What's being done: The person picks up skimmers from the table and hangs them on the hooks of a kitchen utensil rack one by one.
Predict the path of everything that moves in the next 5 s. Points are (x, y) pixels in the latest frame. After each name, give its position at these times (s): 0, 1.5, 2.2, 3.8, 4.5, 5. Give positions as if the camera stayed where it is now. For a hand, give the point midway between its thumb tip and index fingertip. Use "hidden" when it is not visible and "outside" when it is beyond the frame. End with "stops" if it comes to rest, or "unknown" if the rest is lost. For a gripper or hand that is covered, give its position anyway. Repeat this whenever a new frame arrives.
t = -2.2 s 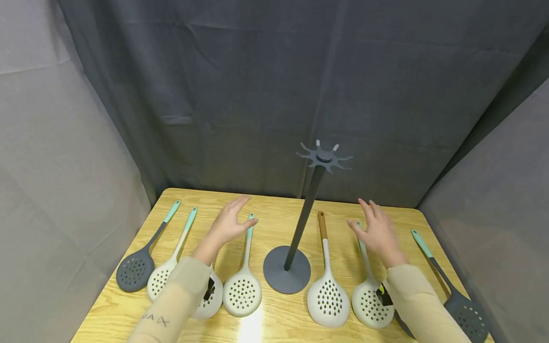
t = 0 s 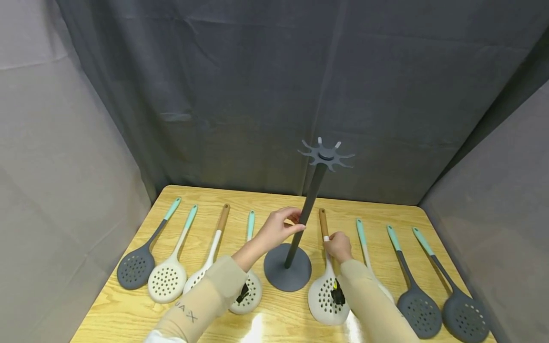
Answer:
white skimmer with wooden handle: (329, 268) (341, 242) (356, 212) (338, 204) (333, 205) (327, 205)
right hand: (335, 241) (344, 226) (361, 201) (341, 190) (337, 192) (333, 192)

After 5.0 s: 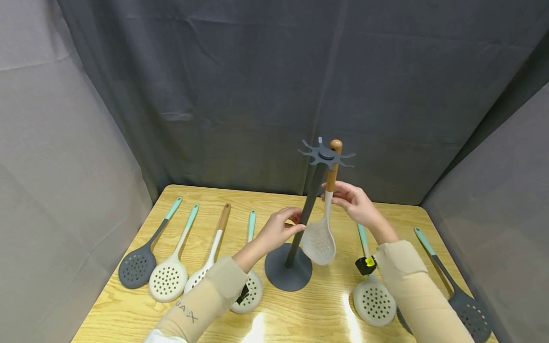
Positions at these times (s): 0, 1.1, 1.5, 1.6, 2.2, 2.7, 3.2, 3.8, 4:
right hand: (333, 192) (328, 190) (329, 189) (329, 189) (348, 182) (367, 211) (371, 236) (372, 244) (372, 244)

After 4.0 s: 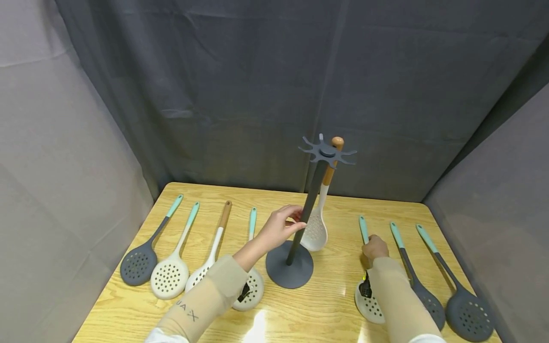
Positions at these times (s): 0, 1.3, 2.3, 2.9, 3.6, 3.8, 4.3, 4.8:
white skimmer with mint handle: (371, 269) (373, 245) (380, 208) (377, 213) (371, 217) (366, 219) (353, 219) (345, 219)
right hand: (374, 242) (368, 219) (378, 188) (374, 196) (367, 200) (362, 201) (352, 203) (345, 201)

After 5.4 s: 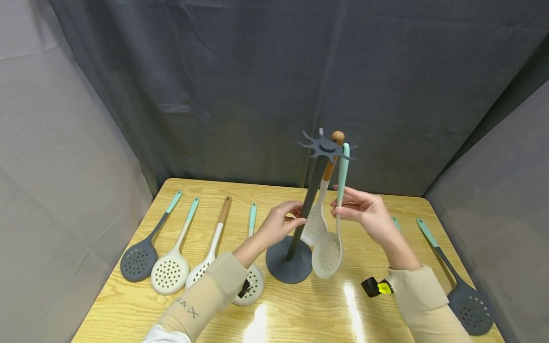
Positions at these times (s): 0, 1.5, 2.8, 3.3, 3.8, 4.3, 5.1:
white skimmer with mint handle: (338, 214) (328, 205) stops
dark gray skimmer with mint handle: (396, 224) (396, 224) (396, 224) (396, 224) (396, 224) (412, 262) (409, 259)
right hand: (340, 197) (334, 191) (376, 170) (415, 191) (417, 237) (413, 247) (410, 253)

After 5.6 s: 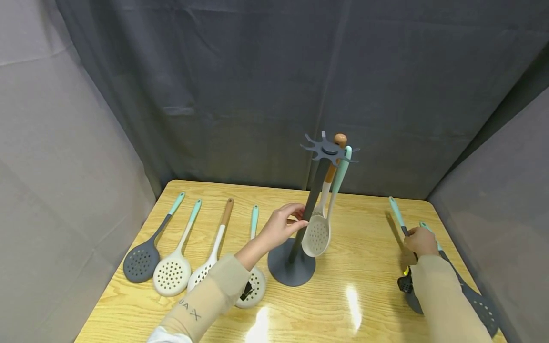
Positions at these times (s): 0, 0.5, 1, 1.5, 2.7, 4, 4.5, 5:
dark gray skimmer with mint handle: (407, 242) (402, 218) (391, 200) (388, 200) (379, 225) (353, 223) (344, 219) (340, 217)

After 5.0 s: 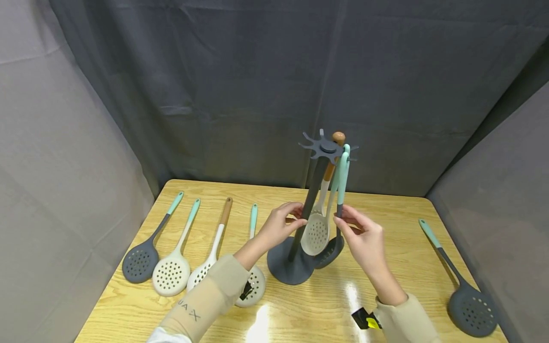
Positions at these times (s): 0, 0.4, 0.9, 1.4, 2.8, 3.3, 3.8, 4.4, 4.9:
dark gray skimmer with mint handle: (457, 273) (457, 273) (457, 273) (457, 273) (457, 273) (457, 273) (454, 269) (453, 261) (437, 226)
right hand: (344, 212) (342, 210) (341, 210) (341, 211) (452, 236) (452, 259) (451, 264) (451, 252) (441, 223)

